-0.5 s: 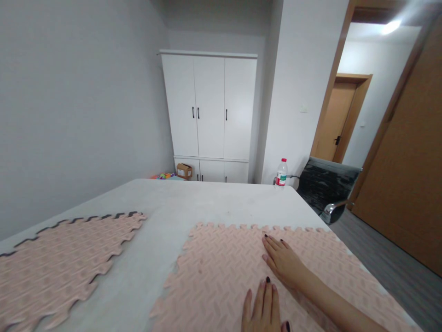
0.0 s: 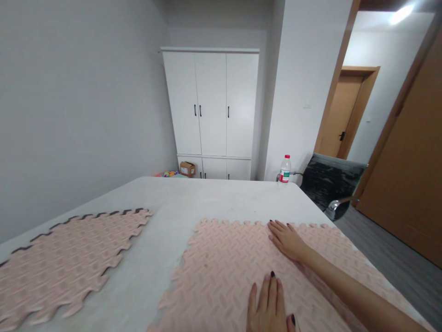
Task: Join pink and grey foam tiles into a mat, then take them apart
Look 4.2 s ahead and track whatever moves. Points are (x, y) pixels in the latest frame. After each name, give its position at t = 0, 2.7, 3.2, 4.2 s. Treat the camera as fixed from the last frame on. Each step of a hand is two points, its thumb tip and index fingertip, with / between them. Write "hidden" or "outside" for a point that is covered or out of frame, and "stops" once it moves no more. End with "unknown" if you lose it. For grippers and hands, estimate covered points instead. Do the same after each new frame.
pink foam tile: (73, 255) (204, 196) (313, 186) (292, 204)
left hand: (285, 308)/(282, 282) (189, 206)/(185, 208) (296, 200)/(292, 202) (278, 217)/(273, 213)
right hand: (272, 236)/(268, 225) (370, 265)/(363, 251) (371, 207)/(358, 203) (331, 215)/(330, 212)

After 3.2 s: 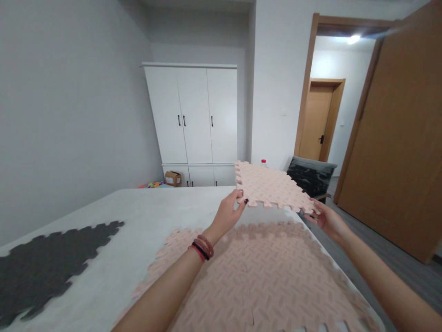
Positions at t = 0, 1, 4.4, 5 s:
grey foam tile: (55, 261) (55, 261) hidden (212, 208)
pink foam tile: (272, 187) (264, 205) stops
left hand: (245, 200)/(243, 202) (247, 218)/(244, 215) unknown
right hand: (313, 202)/(308, 199) (293, 212)/(295, 210) (265, 223)/(288, 215) (265, 222)/(288, 215)

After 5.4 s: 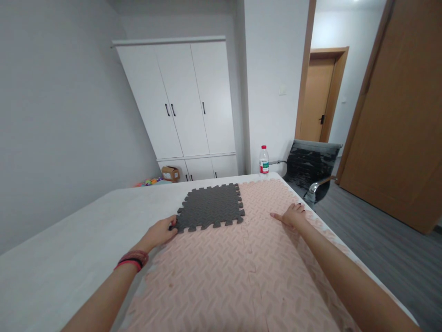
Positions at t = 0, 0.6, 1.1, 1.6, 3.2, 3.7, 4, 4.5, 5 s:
left hand: (175, 229)/(175, 226) (180, 226)/(176, 227) (180, 227)/(189, 219) (194, 224)/(195, 215) (222, 208)/(218, 200) (240, 197)/(239, 191) (240, 194)/(238, 188) (241, 191)/(238, 186) (202, 220)/(202, 212)
right hand: (271, 214)/(296, 204) (272, 214)/(296, 204) (272, 213)/(288, 203) (221, 220)/(230, 206) unknown

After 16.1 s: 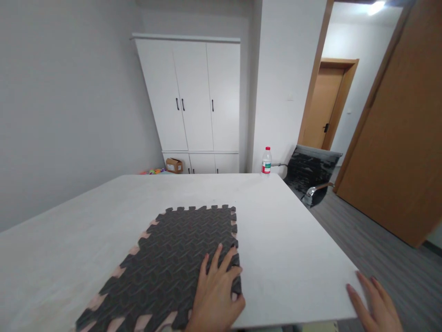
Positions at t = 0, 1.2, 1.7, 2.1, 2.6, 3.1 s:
grey foam tile: (178, 258) hidden hidden hidden (294, 253) (296, 251)

